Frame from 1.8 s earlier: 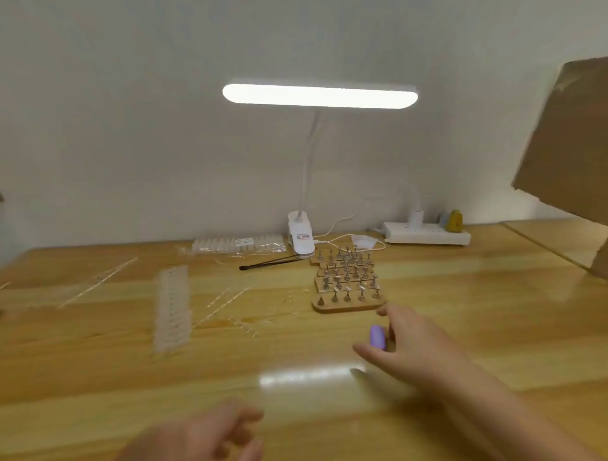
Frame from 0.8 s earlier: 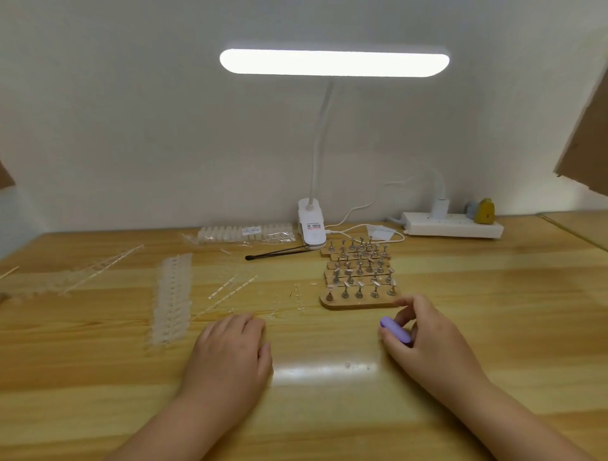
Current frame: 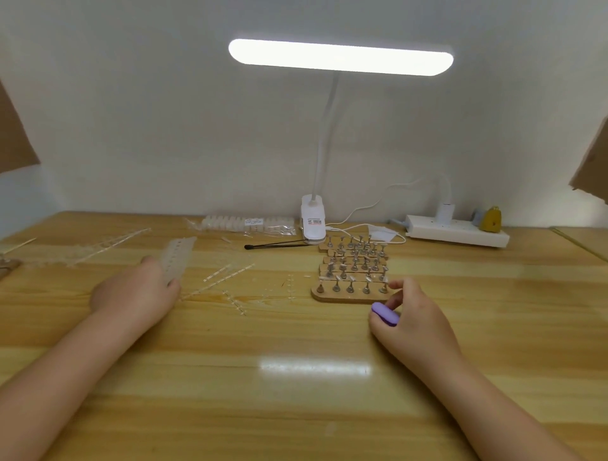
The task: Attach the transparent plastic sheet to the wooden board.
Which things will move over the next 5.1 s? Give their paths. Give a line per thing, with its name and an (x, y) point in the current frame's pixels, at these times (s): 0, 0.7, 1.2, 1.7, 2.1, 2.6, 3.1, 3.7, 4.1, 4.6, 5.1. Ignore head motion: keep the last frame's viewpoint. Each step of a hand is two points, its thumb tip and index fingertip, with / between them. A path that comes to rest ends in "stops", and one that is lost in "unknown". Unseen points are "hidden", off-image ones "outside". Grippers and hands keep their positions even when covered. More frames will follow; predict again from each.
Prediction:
pink and purple sanding block: (386, 313) (400, 310) hidden hidden hidden hidden hidden hidden hidden hidden hidden
clear plastic nail tip strip: (174, 263) (256, 207) (289, 274) (318, 234) (293, 271) (295, 279) (295, 275) (298, 261) (294, 279) (326, 269) (316, 274)
left hand: (172, 272)/(152, 274) (225, 256)/(208, 202) (252, 287)/(249, 242) (300, 237)/(286, 242) (325, 275)/(322, 280) (313, 279)/(306, 283) (314, 278)/(312, 284) (335, 276)/(330, 276) (347, 297)/(341, 300) (311, 258)/(321, 280) (313, 270)/(314, 270)
right hand: (371, 308)/(385, 278) (392, 304)/(408, 279) (378, 283)/(368, 272) (376, 267)/(371, 259) (358, 290)/(353, 283) (346, 303)/(342, 302) (344, 301)/(339, 297) (360, 288)/(351, 283) (346, 296)/(334, 291) (362, 286)/(358, 285) (358, 288)/(346, 283)

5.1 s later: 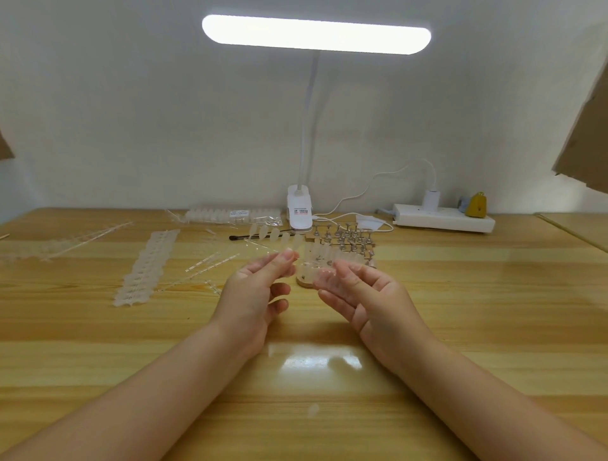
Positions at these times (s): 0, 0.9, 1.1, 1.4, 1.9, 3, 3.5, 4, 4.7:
clear plastic nail tip strip: (296, 254) (300, 266) (305, 272) (302, 261) (308, 264) (345, 264) (282, 256) (241, 242) (294, 266)
short clear nail tip strip section: hidden hidden hidden hidden hidden (258, 230) (238, 221) (236, 247) (233, 284)
wooden board with five metal pegs: (313, 282) (313, 282) (313, 282) (313, 282) (313, 282) (313, 282) (313, 282) (313, 282) (342, 285)
left hand: (294, 252)/(297, 254) (291, 261)/(285, 272) (290, 271)/(287, 272) (302, 257)/(301, 265) (304, 261)/(302, 274) (271, 231)/(270, 239) (266, 243)/(262, 251) (247, 255)/(244, 260) (300, 279)/(297, 285)
right hand: (340, 268)/(329, 266) (324, 284)/(316, 279) (320, 287)/(312, 281) (335, 277)/(324, 271) (335, 276)/(324, 267) (348, 266)/(335, 268) (336, 259)/(338, 258) (383, 280)/(399, 285) (380, 284)/(369, 273)

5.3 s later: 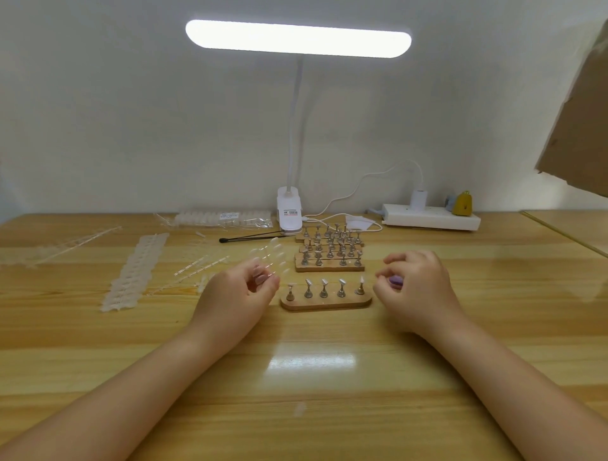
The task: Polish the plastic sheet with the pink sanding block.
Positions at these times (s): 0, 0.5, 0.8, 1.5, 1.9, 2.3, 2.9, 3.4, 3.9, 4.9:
pink and purple sanding block: (396, 280) (396, 280) (396, 280) (396, 280) (396, 280) (411, 276) (311, 294) (287, 292) (298, 290) (300, 290)
clear plastic nail tip strip: (269, 259) (296, 258) (296, 274) (262, 257) (262, 285) (262, 285) (262, 285) hidden hidden hidden
single clear plastic nail tip: hidden hidden (306, 285) (380, 246) hidden hidden hidden (327, 285) (322, 278) (320, 279)
left hand: (278, 275)/(275, 284) (301, 280)/(303, 287) (298, 283)/(300, 286) (267, 272)/(261, 275) (249, 265)/(221, 288) (314, 323)/(321, 312) (323, 297)/(327, 280) (295, 289)/(298, 277) (307, 288)/(306, 264) (307, 283)/(303, 254)
right hand: (379, 276)/(377, 277) (304, 284)/(306, 290) (301, 291)/(298, 302) (377, 245)/(376, 256) (390, 270)/(390, 273) (391, 261)/(391, 267) (316, 282)/(310, 283) (328, 286)/(330, 299) (321, 283)/(319, 284) (324, 285)/(319, 286)

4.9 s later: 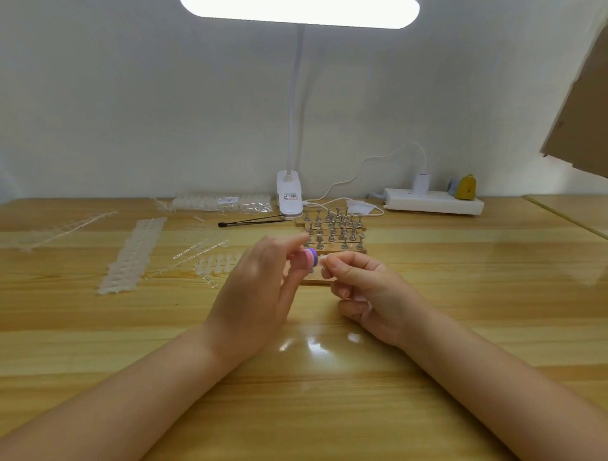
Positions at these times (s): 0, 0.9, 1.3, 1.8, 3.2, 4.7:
pink and purple sanding block: (308, 259) (309, 266) (314, 256) (287, 256) (329, 273) (327, 268)
single clear plastic nail tip: (322, 259) (325, 262) (324, 261) (344, 257) hidden hidden
left hand: (309, 264)/(305, 234) (312, 268)/(310, 231) (316, 261)/(312, 226) (293, 262)/(281, 224) (323, 273)/(323, 253) (323, 269)/(321, 235)
right hand: (327, 266)/(321, 267) (325, 267)/(327, 268) (325, 265)/(325, 268) (339, 258)/(342, 270) (322, 273)/(321, 271) (324, 270)/(320, 268)

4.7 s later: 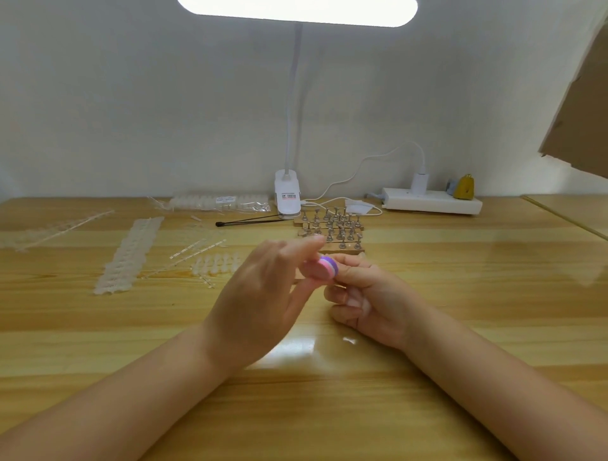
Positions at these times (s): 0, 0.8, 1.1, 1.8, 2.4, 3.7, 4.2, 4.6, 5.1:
pink and purple sanding block: (324, 268) (308, 263) (321, 277) (319, 273) (340, 296) (310, 261) (301, 263) (305, 264) (325, 270)
single clear plastic nail tip: hidden (323, 271) (324, 275) (326, 283) hidden (326, 254) (327, 254) (325, 255) (332, 253)
left hand: (320, 269)/(319, 234) (308, 265)/(314, 231) (319, 276)/(330, 243) (313, 272)/(327, 240) (327, 287)/(347, 260) (312, 267)/(310, 227) (303, 262)/(303, 229) (305, 268)/(309, 226) (324, 278)/(327, 232)
right hand: (321, 270)/(318, 267) (320, 272)/(322, 279) (315, 277)/(323, 283) (313, 276)/(326, 287) (311, 284)/(326, 289) (322, 257)/(320, 267) stops

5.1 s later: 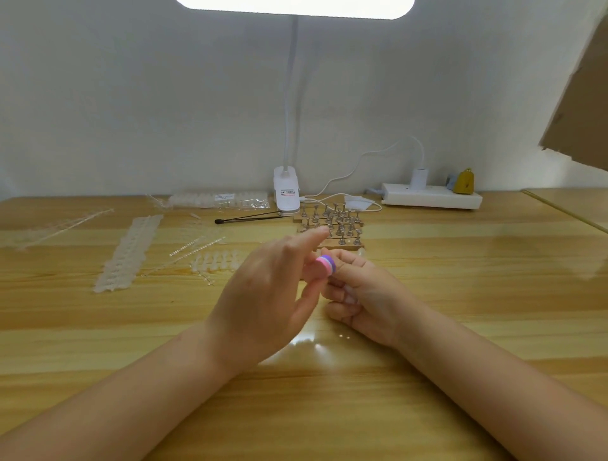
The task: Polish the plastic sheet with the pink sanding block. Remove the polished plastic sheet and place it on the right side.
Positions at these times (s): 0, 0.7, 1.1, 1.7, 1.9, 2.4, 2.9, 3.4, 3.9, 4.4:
pink and purple sanding block: (324, 265) (296, 273) (302, 280) (304, 284) stops
single clear plastic nail tip: (330, 248) (339, 245) (321, 268) (283, 258) (287, 266) (287, 262) (288, 262) (289, 263) (273, 256) (218, 237)
left hand: (322, 274)/(325, 228) (300, 276)/(299, 227) (324, 280)/(325, 259) (286, 259)/(280, 253) (289, 264)/(285, 259) (284, 257)/(281, 253) (286, 257)/(283, 252) (287, 260)/(285, 255) (275, 250)/(265, 246) (213, 232)/(208, 230)
right hand: (316, 253)/(320, 264) (341, 232)/(331, 250) (321, 256)/(320, 278) (362, 257)/(378, 242) (358, 265)/(363, 257) (354, 259)/(360, 258) (359, 253)/(357, 247) (361, 252)/(356, 235) (365, 247)/(361, 242) (357, 260)/(358, 245)

